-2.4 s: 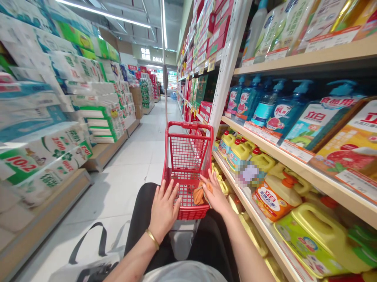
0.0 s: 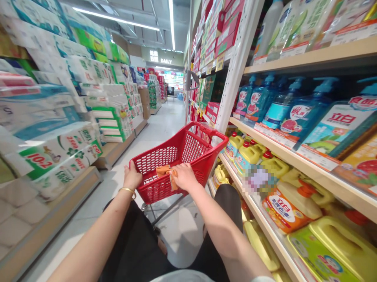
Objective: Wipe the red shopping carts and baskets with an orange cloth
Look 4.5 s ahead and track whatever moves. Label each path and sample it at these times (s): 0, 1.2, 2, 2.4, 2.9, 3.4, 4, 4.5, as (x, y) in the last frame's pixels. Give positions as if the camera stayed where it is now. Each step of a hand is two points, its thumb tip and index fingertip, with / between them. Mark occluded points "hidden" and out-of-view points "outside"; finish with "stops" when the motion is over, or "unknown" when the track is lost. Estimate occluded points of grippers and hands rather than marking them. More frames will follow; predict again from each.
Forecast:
small red shopping cart: (178, 166) (193, 176) (197, 176) (200, 176) (197, 172) (200, 171) (198, 170) (196, 171)
orange cloth: (169, 175) (169, 186) (174, 181) (194, 177) (193, 174) (194, 170) (209, 165) (217, 167)
right hand: (171, 172)/(173, 173) (171, 186)/(175, 184) (182, 178)/(183, 180) (200, 177)/(201, 178) (199, 174)/(200, 177) (198, 170)/(199, 172) (210, 166)/(214, 165) (210, 169)/(214, 157)

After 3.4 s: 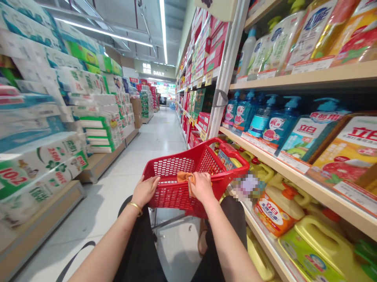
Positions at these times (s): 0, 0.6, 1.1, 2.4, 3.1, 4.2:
orange cloth: (187, 179) (202, 172) (209, 174) (187, 186) (183, 188) (187, 187)
left hand: (159, 180)/(160, 179) (168, 178)/(168, 170) stops
right hand: (191, 178)/(192, 180) (203, 174)/(206, 173) (203, 176)/(206, 164) (178, 178)/(179, 170) (173, 181)/(173, 172) (177, 179)/(178, 171)

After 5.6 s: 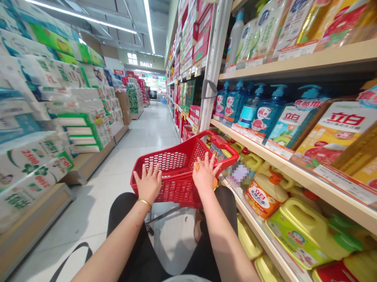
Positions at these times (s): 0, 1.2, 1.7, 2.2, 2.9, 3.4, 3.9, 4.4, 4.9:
orange cloth: (206, 175) (200, 176) (208, 176) (203, 175) (197, 178) (206, 176) (211, 174) (213, 173) (204, 177)
right hand: (194, 165)/(195, 159) (189, 167)/(191, 160) (196, 165)/(197, 158) (191, 166)/(192, 159) (186, 169)/(188, 160) (196, 166)/(197, 158) (199, 164)/(201, 157) (201, 164)/(203, 157) (193, 167)/(194, 160)

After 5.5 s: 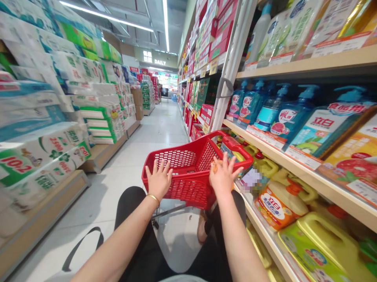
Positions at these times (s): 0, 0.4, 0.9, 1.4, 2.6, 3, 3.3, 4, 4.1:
orange cloth: (223, 175) (196, 181) (200, 180) (217, 179) (200, 180) (217, 178) (201, 180) (228, 172) (224, 175)
right hand: (211, 165)/(212, 158) (186, 172)/(186, 165) (190, 171)/(190, 163) (205, 166)/(206, 160) (190, 169)/(192, 160) (206, 166)/(208, 158) (192, 170)/(193, 161) (218, 163)/(220, 156) (216, 164)/(218, 157)

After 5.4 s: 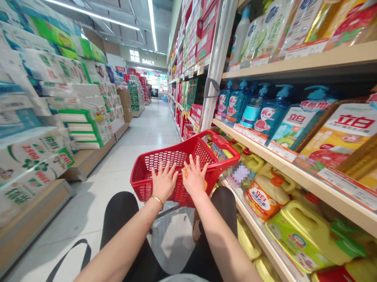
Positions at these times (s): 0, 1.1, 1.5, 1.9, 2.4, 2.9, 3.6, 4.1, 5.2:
orange cloth: (195, 179) (196, 179) (210, 175) (218, 171) (216, 172) (201, 177) (199, 179) (198, 180) (206, 176)
left hand: (177, 173)/(176, 163) (178, 173)/(177, 163) (178, 173)/(176, 163) (178, 173)/(177, 163) (170, 174)/(171, 164) (166, 175)/(164, 165) stops
right hand: (186, 170)/(186, 162) (188, 169)/(189, 161) (201, 165)/(202, 157) (209, 162)/(211, 154) (205, 164)/(206, 156) (190, 168)/(191, 160) (189, 170)/(188, 165) (187, 170)/(186, 166) (196, 166)/(197, 158)

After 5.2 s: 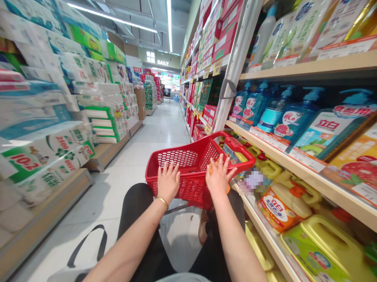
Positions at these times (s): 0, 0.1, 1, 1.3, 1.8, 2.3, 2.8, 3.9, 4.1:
orange cloth: (219, 179) (203, 181) (222, 176) (200, 181) (217, 180) (226, 176) (206, 179) (194, 178) (216, 178)
right hand: (209, 167)/(210, 159) (194, 171)/(195, 163) (211, 166)/(215, 157) (192, 171)/(192, 163) (207, 169)/(208, 161) (215, 167)/(215, 160) (200, 171)/(200, 165) (188, 172)/(188, 166) (208, 168)/(209, 161)

